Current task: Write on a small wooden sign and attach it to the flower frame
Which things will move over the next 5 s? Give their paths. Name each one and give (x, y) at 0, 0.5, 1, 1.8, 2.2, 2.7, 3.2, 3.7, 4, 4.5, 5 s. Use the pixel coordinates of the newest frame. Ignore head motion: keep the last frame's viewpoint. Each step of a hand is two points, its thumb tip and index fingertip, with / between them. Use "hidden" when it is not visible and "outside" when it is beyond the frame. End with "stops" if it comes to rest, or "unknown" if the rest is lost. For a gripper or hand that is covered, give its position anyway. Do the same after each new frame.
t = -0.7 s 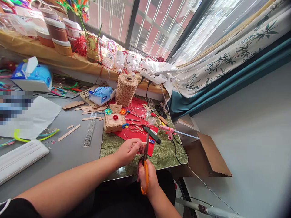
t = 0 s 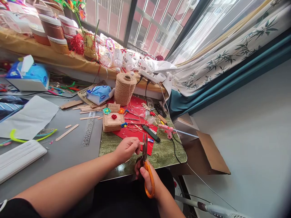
orange-handled scissors: (145, 163) (145, 162) (144, 163) (144, 162) (144, 162) (149, 159) (160, 156) (159, 156) (154, 158) (151, 161) (146, 160)
short wooden craft stick piece: (141, 144) (141, 143) (140, 142) (140, 141) (140, 141) (140, 140) (148, 155) (149, 151) (145, 142) (144, 142) (143, 146)
left hand: (141, 140)/(138, 153) (140, 140)/(137, 152) (140, 138)/(138, 150) (139, 137)/(139, 149) (139, 136)/(139, 148) (138, 137)/(138, 148) (150, 155)/(147, 165) (149, 151)/(143, 159) (146, 143)/(141, 152) (144, 139)/(145, 145) (144, 144)/(141, 148)
right hand: (140, 168)/(138, 170) (139, 167)/(137, 169) (139, 168)/(137, 168) (138, 164)/(138, 169) (137, 163)/(138, 168) (141, 160)/(142, 164) (150, 156)/(149, 157) (149, 156)/(149, 155) (146, 158)/(148, 160) (145, 166)/(145, 163) (141, 166)/(138, 158)

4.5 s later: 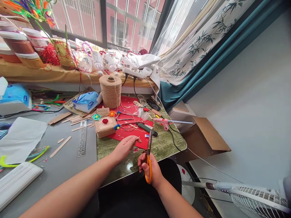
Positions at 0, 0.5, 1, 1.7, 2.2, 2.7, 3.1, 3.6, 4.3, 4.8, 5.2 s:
orange-handled scissors: (148, 157) (143, 157) (140, 159) (139, 160) (137, 160) (137, 161) (137, 161) (138, 160) (138, 157) (139, 155) (141, 153)
short wooden craft stick piece: (139, 140) (138, 144) (134, 141) (134, 141) (134, 141) (133, 141) (133, 140) (134, 140) (134, 138) stops
left hand: (137, 137)/(140, 142) (138, 142)/(136, 146) (136, 144)/(132, 151) (135, 144)/(130, 151) (134, 145)/(131, 151) (134, 144)/(130, 150) (134, 143)/(130, 150) (135, 143)/(131, 150) (135, 140)/(134, 147) (135, 140)/(133, 147) (135, 137)/(132, 145)
right hand: (142, 163)/(143, 160) (138, 164)/(136, 157) (134, 167)/(132, 155) (133, 167)/(131, 159) (134, 171)/(128, 160) (132, 170)/(127, 158) (132, 164)/(128, 157) (131, 162)/(131, 165) (135, 164)/(131, 162) (133, 161)/(131, 157) (136, 157)/(138, 161)

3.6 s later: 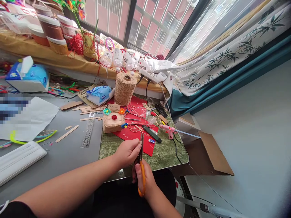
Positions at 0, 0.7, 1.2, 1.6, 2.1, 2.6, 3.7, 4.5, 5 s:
orange-handled scissors: (141, 163) (143, 160) (143, 159) (145, 157) (144, 157) (144, 158) (151, 154) (161, 150) (147, 156)
short wooden craft stick piece: (140, 142) (141, 140) (141, 139) (142, 139) (141, 138) (141, 139) (143, 140) (148, 150) (140, 138)
left hand: (141, 145)/(136, 151) (142, 142)/(140, 149) (142, 142)/(138, 149) (143, 140)/(138, 147) (143, 140)/(138, 147) (142, 140)/(139, 147) (145, 142)/(140, 150) (150, 151)/(148, 155) (141, 137)/(139, 147)
right hand: (135, 164)/(132, 167) (140, 167)/(134, 164) (137, 163)/(134, 159) (141, 160)/(139, 164) (139, 164)/(137, 161) (138, 164)/(135, 161) (143, 154)/(144, 156) (152, 147)/(152, 151) (144, 156)/(141, 160)

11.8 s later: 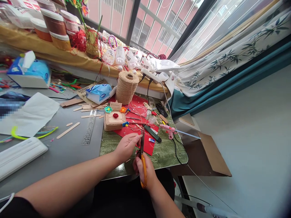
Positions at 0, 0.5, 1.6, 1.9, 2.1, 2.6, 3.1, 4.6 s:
right hand: (135, 157)/(134, 158) (136, 159)/(133, 161) (138, 161)/(133, 152) (137, 161)/(132, 152) (136, 161)/(131, 155) (136, 156)/(132, 157) (136, 154)/(134, 158) (137, 158)/(131, 155)

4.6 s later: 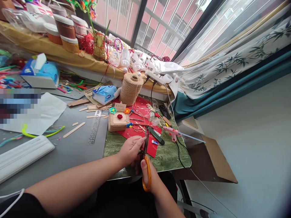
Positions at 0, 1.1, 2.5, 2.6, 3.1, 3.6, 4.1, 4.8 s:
orange-handled scissors: (145, 158) (145, 155) (162, 151) (160, 149) (146, 159) stops
short wooden craft stick piece: (145, 138) (145, 138) (150, 149) (150, 146) (143, 140) stops
left hand: (143, 139)/(142, 149) (144, 138)/(142, 149) (152, 149)/(149, 158) (149, 146)/(147, 156) (142, 138)/(141, 149) stops
right hand: (141, 160)/(134, 156) (142, 154)/(138, 157) (151, 148)/(150, 153) (150, 149)/(148, 155) (141, 166)/(137, 160) (140, 165)/(137, 160) (139, 165)/(136, 160) (139, 160)/(136, 159)

